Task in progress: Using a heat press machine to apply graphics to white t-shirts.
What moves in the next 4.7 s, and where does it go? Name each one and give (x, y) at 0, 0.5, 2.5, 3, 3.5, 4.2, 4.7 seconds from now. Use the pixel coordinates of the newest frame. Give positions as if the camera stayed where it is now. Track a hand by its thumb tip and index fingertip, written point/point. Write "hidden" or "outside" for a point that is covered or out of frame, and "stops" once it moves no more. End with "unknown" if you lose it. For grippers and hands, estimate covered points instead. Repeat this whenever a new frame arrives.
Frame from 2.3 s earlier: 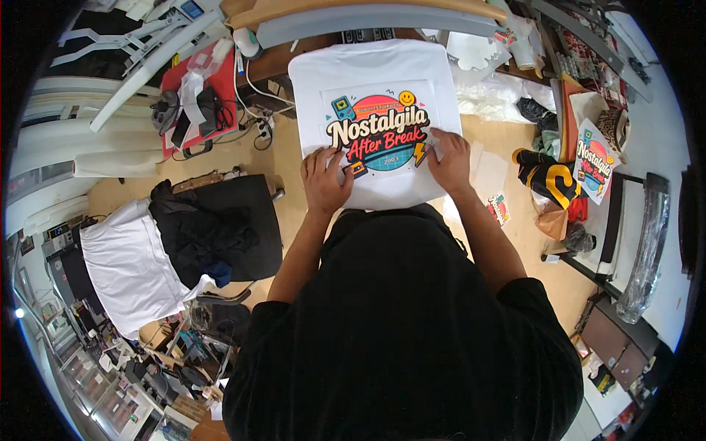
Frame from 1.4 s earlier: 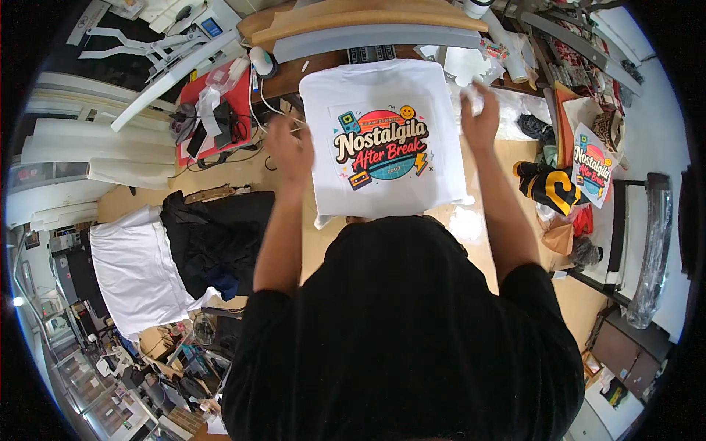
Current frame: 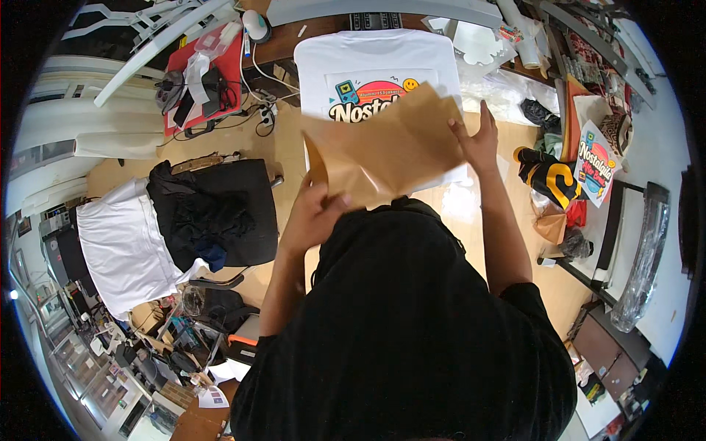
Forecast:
white t-shirt: (377, 72) (377, 72) (341, 30) (380, 50) stops
brown protective sheet: (381, 149) (355, 233) (331, 69) stops
grey heat press with red handle: (381, 8) (381, 8) outside (381, 2) outside outside outside
left hand: (340, 193)/(340, 184) (291, 249)/(301, 219) (391, 208)/(397, 198) (393, 123)/(396, 134) outside (517, 28)/(515, 20) unknown
right hand: (455, 123)/(484, 103) (420, 215)/(420, 228) outside unknown

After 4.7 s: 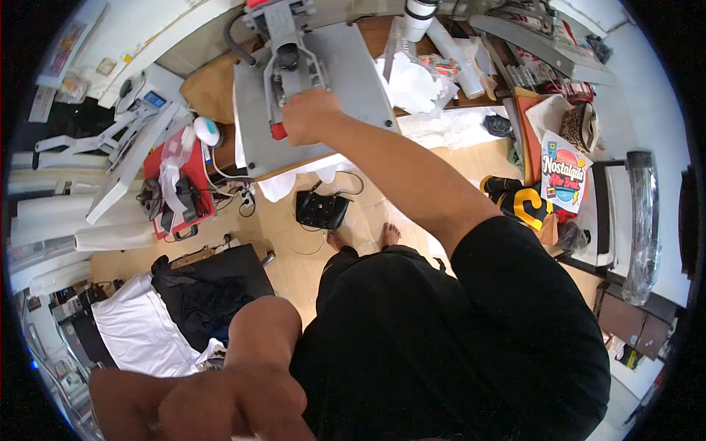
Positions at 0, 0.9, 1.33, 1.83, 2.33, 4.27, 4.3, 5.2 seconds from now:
grey heat press with red handle: (309, 94) (273, 119) (270, 106) (262, 111) (264, 108) (278, 109) (280, 109) (288, 83)
right hand: (304, 130)/(303, 126) (305, 131)/(310, 124) (307, 146)/(302, 139) (306, 158)/(296, 152) (308, 158)/(301, 151) (309, 95)/(317, 85) (314, 98)/(321, 88) (312, 138)/(311, 125)

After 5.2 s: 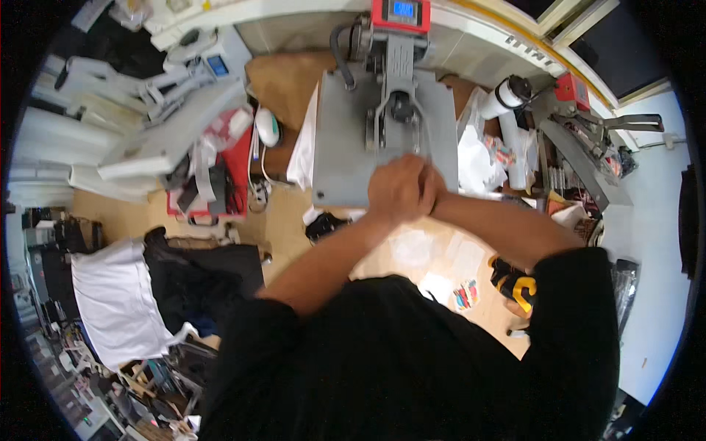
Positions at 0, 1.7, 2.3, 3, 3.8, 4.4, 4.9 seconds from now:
white t-shirt: (302, 154) (302, 154) (302, 154) (302, 154) (302, 154) (341, 207) (368, 268)
grey heat press with red handle: (384, 132) (389, 136) (407, 145) (404, 147) (412, 158) (416, 231) (416, 231)
left hand: (431, 176)/(424, 164) (416, 173)/(415, 156) (415, 170)/(414, 154) (409, 188)/(405, 154) (305, 310)/(295, 306) (268, 291)/(270, 289) (313, 222)/(311, 216)
right hand: (383, 190)/(383, 176) (379, 168)/(381, 161) (377, 173)/(378, 165) (378, 173)/(379, 168) outside (376, 219)/(376, 211) (441, 263)/(439, 267)

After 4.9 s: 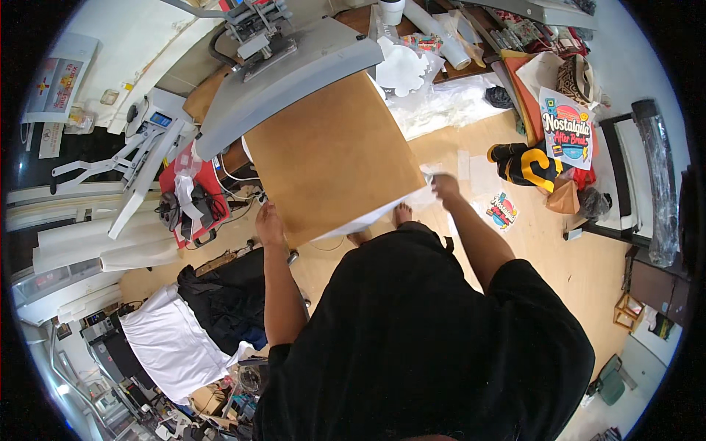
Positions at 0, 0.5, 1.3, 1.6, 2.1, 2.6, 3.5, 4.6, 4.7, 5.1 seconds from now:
white t-shirt: (364, 220) (331, 189) stops
brown protective sheet: (333, 157) (332, 186) (248, 138) (237, 168) stops
left hand: (271, 201)/(271, 198) (269, 228)/(269, 227) (178, 180)/(180, 172) (318, 204)/(290, 187) (289, 237)/(270, 226) (298, 297)/(292, 296) (295, 286)/(290, 285) (300, 297)/(294, 298) stops
right hand: (429, 181)/(430, 186) (389, 150)/(392, 144) (385, 34)/(386, 29) (346, 192)/(342, 160) (351, 202)/(346, 171) (299, 224)/(282, 198) (329, 260)/(311, 243) (331, 228)/(334, 227) (333, 226)/(336, 224) (356, 197)/(363, 198)

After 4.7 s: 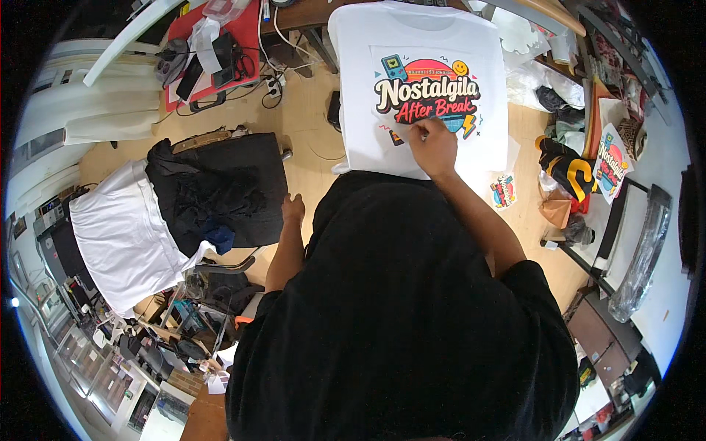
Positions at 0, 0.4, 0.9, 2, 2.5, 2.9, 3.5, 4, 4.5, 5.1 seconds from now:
white t-shirt: (421, 94) (421, 94) (421, 94) (415, 95) (422, 108) (509, 177) (489, 133) (458, 126) (493, 296) (410, 118)
large Nostalgia graphic transfer film: (427, 97) (425, 94) (452, 88) hidden hidden hidden hidden hidden hidden hidden
left hand: (299, 194)/(289, 192) (297, 192)/(288, 192) (293, 191)/(286, 187) (332, 168)/(339, 170) (310, 205)/(315, 194) (453, 244)/(446, 188) (153, 288)/(111, 222) unknown
right hand: (415, 128)/(417, 128) (451, 113)/(453, 117) (504, 116)/(501, 121) (494, 178)/(491, 182) (481, 165)/(478, 160) (391, 220)/(392, 204) unknown

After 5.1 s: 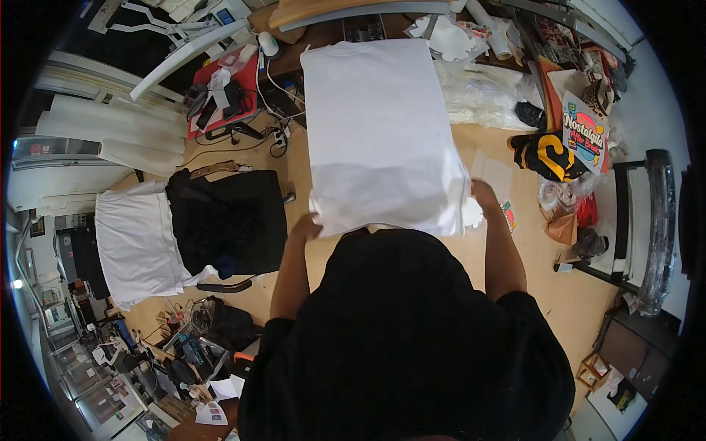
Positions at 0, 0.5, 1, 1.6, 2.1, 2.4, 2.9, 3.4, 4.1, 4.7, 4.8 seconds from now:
white t-shirt: (381, 138) (382, 111) (387, 124) (382, 122) (382, 134) (385, 128) (361, 129) (349, 113) (381, 98) stops
small graphic transfer film: hidden hidden hidden hidden hidden hidden hidden hidden (477, 32) (480, 41) (471, 49)
left hand: (320, 230)/(317, 215) (320, 179)/(313, 179) (308, 154)/(309, 152) (293, 69)/(292, 68) (309, 148)/(317, 149) (293, 166)/(308, 165) (303, 141)/(304, 143) (247, 74)/(251, 74) (302, 80)/(291, 76) (297, 191)/(304, 193) (288, 190)/(288, 189)
right hand: (470, 188)/(467, 183) (454, 171)/(451, 167) (471, 129)/(470, 119) (457, 53)/(458, 50) (451, 123)/(443, 130) (487, 157)/(475, 160) (470, 124)/(471, 124) (419, 33)/(417, 35) (478, 51)/(481, 53) (491, 41)/(494, 42) (486, 52)/(487, 48)

